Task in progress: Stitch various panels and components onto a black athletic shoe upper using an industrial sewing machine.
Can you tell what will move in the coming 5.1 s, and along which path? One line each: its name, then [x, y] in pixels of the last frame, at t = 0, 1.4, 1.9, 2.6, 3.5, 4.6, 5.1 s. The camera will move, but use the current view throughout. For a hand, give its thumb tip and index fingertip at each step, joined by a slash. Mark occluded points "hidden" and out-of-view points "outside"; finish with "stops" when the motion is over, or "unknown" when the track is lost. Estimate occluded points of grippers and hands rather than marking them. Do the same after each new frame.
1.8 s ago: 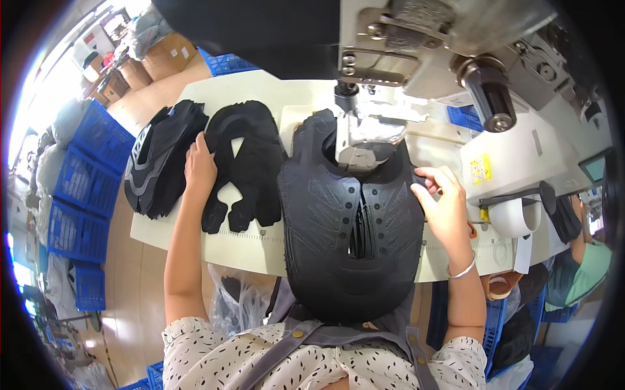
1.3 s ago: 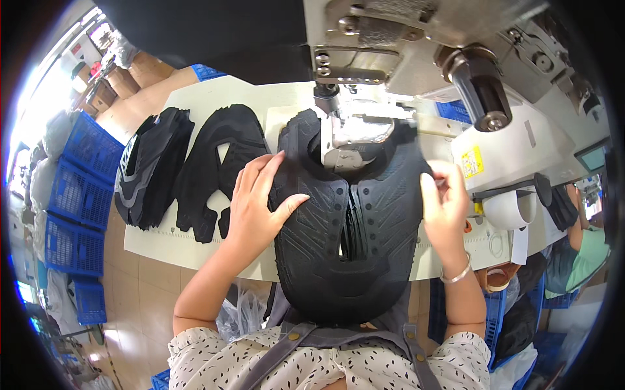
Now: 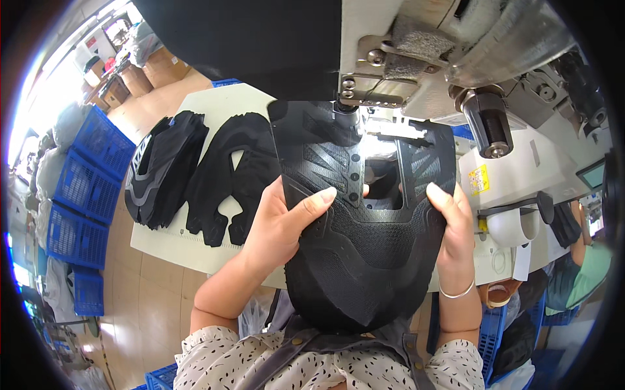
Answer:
black shoe upper: [361, 219] [376, 174] [373, 175] [353, 170] [379, 177] [377, 192] [358, 196]
left hand: [332, 192]/[346, 176] [334, 124]/[343, 129] [336, 165]/[344, 175] [360, 191]/[369, 201] [355, 175]/[364, 176] [349, 165]/[355, 183] [331, 220]/[343, 217]
right hand: [431, 190]/[419, 170] [427, 164]/[421, 151] [407, 194]/[402, 204] [403, 255]/[394, 256] [442, 157]/[439, 139] [439, 191]/[436, 165] [454, 217]/[463, 187]

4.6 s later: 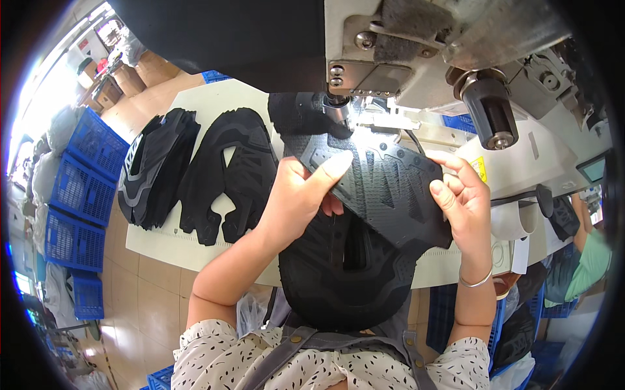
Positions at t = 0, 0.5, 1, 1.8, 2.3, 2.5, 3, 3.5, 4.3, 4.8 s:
black shoe upper: [371, 185] [351, 190] [342, 189] [319, 141] [214, 111] [237, 174] [245, 165] stops
black shoe upper: [332, 253] [332, 253] [332, 253] [332, 253] [332, 253] [332, 253] [332, 253] [335, 228] [354, 221] [360, 209]
left hand: [341, 158]/[348, 177] [323, 216]/[336, 212] [301, 201]/[305, 196] [291, 129]/[275, 133] [208, 137]/[208, 120] [200, 174]/[200, 166] [195, 169]/[188, 153] [314, 236]/[285, 175] [322, 190]/[336, 178] [329, 189]/[337, 188]
right hand: [435, 184]/[431, 157] [451, 210]/[460, 180] [443, 221]/[444, 195] [439, 156]/[434, 133] [423, 160]/[418, 148] [406, 201]/[416, 176] [404, 190]/[410, 175] [415, 220]/[414, 195] [435, 169]/[423, 151] [434, 208]/[431, 175]

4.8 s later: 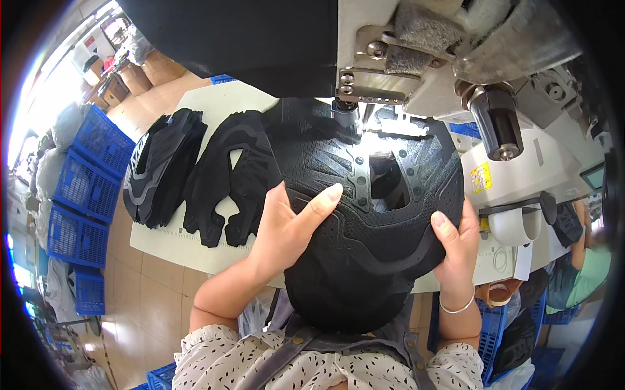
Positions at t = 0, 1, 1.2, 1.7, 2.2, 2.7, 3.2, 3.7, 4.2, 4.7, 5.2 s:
black shoe upper: [366, 214] [374, 174] [374, 176] [372, 172] [358, 169] [372, 181] [374, 177] [374, 186] [350, 193] [347, 180] [326, 148]
left hand: [335, 194]/[344, 193] [334, 135]/[343, 131] [334, 149]/[346, 143] [345, 204]/[348, 215] [360, 189]/[367, 209] [353, 178]/[353, 205] [347, 161]/[350, 174] [358, 193]/[360, 220] [320, 213]/[332, 213] [311, 188]/[313, 190] [297, 138]/[296, 143]
right hand: [439, 215]/[436, 182] [421, 172]/[415, 161] [414, 181]/[406, 176] [390, 205]/[385, 206] [375, 282]/[368, 278] [444, 161]/[443, 141] [441, 168]/[441, 142] [430, 201]/[435, 170] [439, 209]/[452, 181] [452, 198]/[451, 174] [446, 161]/[442, 142]

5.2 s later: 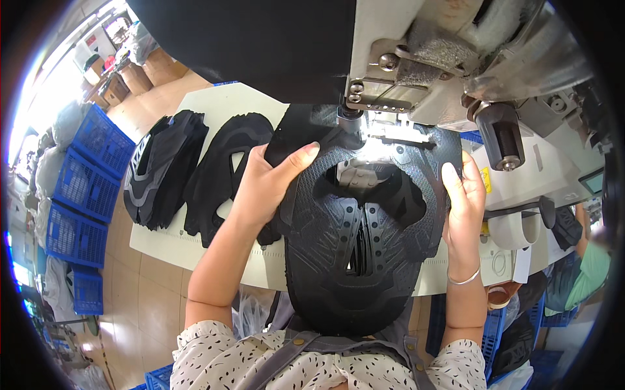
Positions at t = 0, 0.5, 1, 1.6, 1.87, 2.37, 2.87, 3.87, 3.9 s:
black shoe upper: [329, 151] [230, 114] [250, 183] [255, 173] [254, 167] stops
black shoe upper: [340, 244] [340, 244] [340, 244] [340, 244] [343, 240] [338, 244] [350, 241] [378, 214] [377, 211]
left hand: [300, 142]/[298, 146] [240, 109]/[235, 87] [206, 172]/[194, 140] [230, 149]/[211, 121] [235, 146]/[219, 115] [312, 243]/[291, 247] [329, 213]/[351, 188] [343, 194]/[350, 206] [343, 189]/[350, 202]
right hand: [448, 166]/[444, 146] [438, 143]/[424, 130] [411, 208]/[421, 184] [413, 198]/[419, 190] [439, 189]/[443, 189] [418, 238]/[408, 216] [432, 185]/[414, 182] [431, 221]/[426, 200] [431, 216]/[426, 195]

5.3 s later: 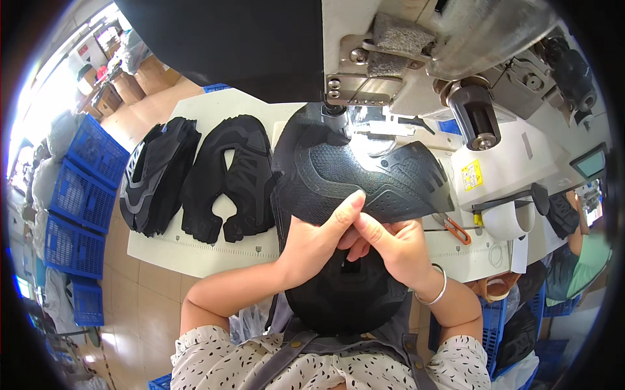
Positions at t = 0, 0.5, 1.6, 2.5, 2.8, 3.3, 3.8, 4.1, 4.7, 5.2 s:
black shoe upper: [356, 175] [345, 171] [365, 177] [340, 188] [340, 188] [339, 189] [338, 185] [334, 165] [312, 137] [216, 148]
left hand: [352, 196]/[358, 205] [350, 185]/[354, 191] [332, 154]/[336, 164] [327, 194]/[333, 187] [322, 190]/[325, 182] [308, 201]/[318, 194] [302, 200]/[304, 198] [302, 171]/[305, 171] [292, 131]/[295, 136] [192, 188]/[194, 195]
right hand: [361, 221]/[348, 224] [430, 171]/[426, 154] [431, 166]/[428, 143] [413, 159]/[409, 129] [436, 143]/[426, 132] [440, 188]/[430, 167] [432, 217]/[436, 191] [432, 187]/[433, 164] [426, 150]/[420, 136] [410, 198]/[416, 174]

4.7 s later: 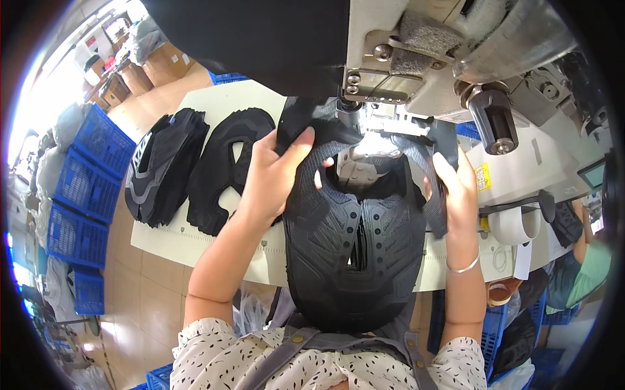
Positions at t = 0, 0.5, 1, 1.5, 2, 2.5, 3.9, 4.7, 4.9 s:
black shoe upper: [327, 132] [227, 139] [258, 165] stops
black shoe upper: [340, 239] [340, 239] [340, 239] [344, 231] [353, 232] [358, 230] [375, 192] [375, 174] [375, 172]
left hand: [306, 124]/[309, 130] [201, 179]/[202, 186] [204, 182]/[193, 173] [326, 245]/[295, 182] [331, 226]/[350, 223] [341, 210]/[363, 205] [339, 155]/[349, 161] [338, 155]/[347, 157] [345, 189]/[354, 186]
right hand: [440, 152]/[434, 137] [421, 199]/[428, 174] [420, 197]/[423, 188] [434, 219]/[432, 203] [437, 202]/[423, 187] [437, 186]/[423, 176] [430, 193]/[426, 174] [411, 186]/[401, 186] [403, 198]/[392, 206]

